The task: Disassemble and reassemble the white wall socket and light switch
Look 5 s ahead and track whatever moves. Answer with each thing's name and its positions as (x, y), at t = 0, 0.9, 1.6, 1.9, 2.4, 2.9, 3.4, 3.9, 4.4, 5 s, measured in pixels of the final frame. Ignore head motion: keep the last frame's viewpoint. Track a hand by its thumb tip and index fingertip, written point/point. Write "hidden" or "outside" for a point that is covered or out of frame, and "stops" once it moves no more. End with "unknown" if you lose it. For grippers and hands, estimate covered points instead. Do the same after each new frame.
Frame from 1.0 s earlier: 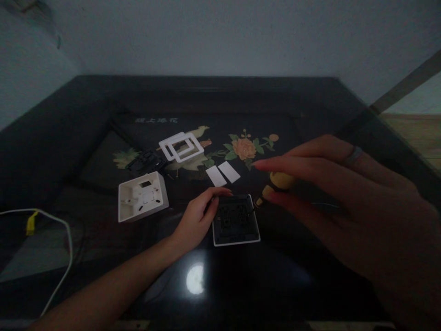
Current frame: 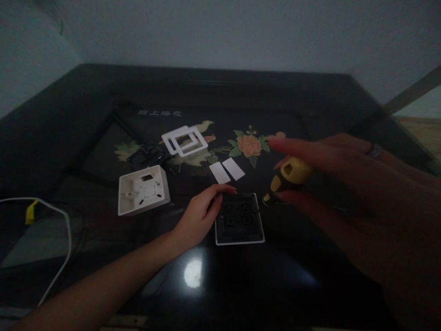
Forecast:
yellow and black screwdriver: (283, 181) hidden (282, 185) (283, 188) (285, 189) (285, 190) (287, 186) (287, 183) (289, 182) (286, 190)

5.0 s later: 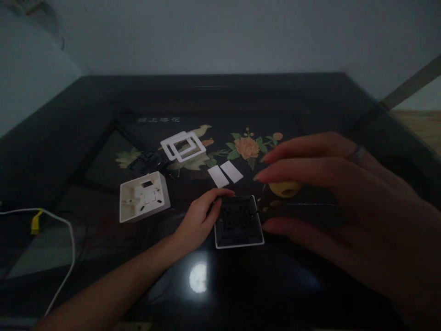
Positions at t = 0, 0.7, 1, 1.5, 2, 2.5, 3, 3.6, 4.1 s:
yellow and black screwdriver: (277, 192) (280, 186) (278, 191) (273, 194) (274, 192) (278, 186) (284, 183) (271, 195) (274, 188)
right hand: (266, 204)/(254, 175) (287, 189)/(259, 165) (271, 196)/(260, 172) (268, 202)/(257, 178) (275, 194)/(265, 177) (281, 194)/(262, 165) (279, 197)/(255, 161) (269, 200)/(248, 176) (276, 196)/(269, 150)

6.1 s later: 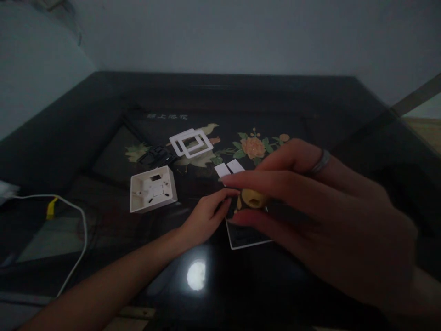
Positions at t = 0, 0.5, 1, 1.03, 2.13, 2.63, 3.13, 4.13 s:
yellow and black screwdriver: (248, 200) (247, 201) (244, 195) (245, 190) (242, 198) (240, 202) (244, 186) (244, 184)
right hand: (237, 204)/(227, 178) (240, 208)/(224, 180) (245, 200)/(226, 175) (249, 197)/(225, 171) (240, 207)/(217, 176) (232, 217)/(217, 187) (236, 196)/(222, 167) (238, 193)/(228, 166)

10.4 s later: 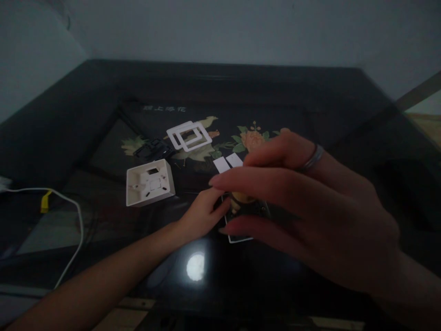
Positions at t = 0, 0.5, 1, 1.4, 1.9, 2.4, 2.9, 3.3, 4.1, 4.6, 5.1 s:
yellow and black screwdriver: hidden (249, 198) (242, 202) (249, 180) (259, 187) (302, 176) (281, 182) (272, 184) stops
black socket module: (247, 211) (247, 211) (247, 211) (247, 211) (247, 211) (247, 211) (243, 220) (239, 221) (239, 222) (240, 219) (240, 223)
white square mounting box: (240, 239) (240, 239) (240, 239) (240, 239) (240, 239) (240, 239) (253, 221) (250, 221) (248, 204) (247, 193) (247, 193)

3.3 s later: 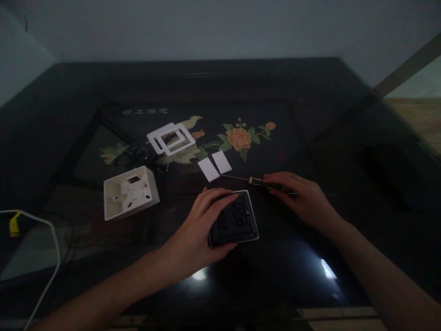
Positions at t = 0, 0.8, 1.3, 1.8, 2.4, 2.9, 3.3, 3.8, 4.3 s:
black socket module: (234, 218) (234, 221) (234, 218) (234, 222) (236, 217) (235, 216) (237, 215) (239, 226) (236, 226)
white square mounting box: (236, 222) (233, 204) (230, 193) stops
left hand: (230, 238)/(240, 197) (229, 237)/(242, 196) (227, 225)/(233, 195) (235, 248)/(238, 197) (222, 227)/(241, 203) (226, 226)/(246, 219) (226, 230)/(246, 229) (234, 243)/(255, 244) (239, 258)/(251, 240)
right hand: (273, 189)/(262, 182) (243, 245)/(236, 204) (242, 238)/(235, 205) (242, 243)/(234, 207) (248, 234)/(242, 204) (252, 225)/(240, 197) (268, 237)/(251, 191) (257, 220)/(243, 201) (254, 224)/(243, 208)

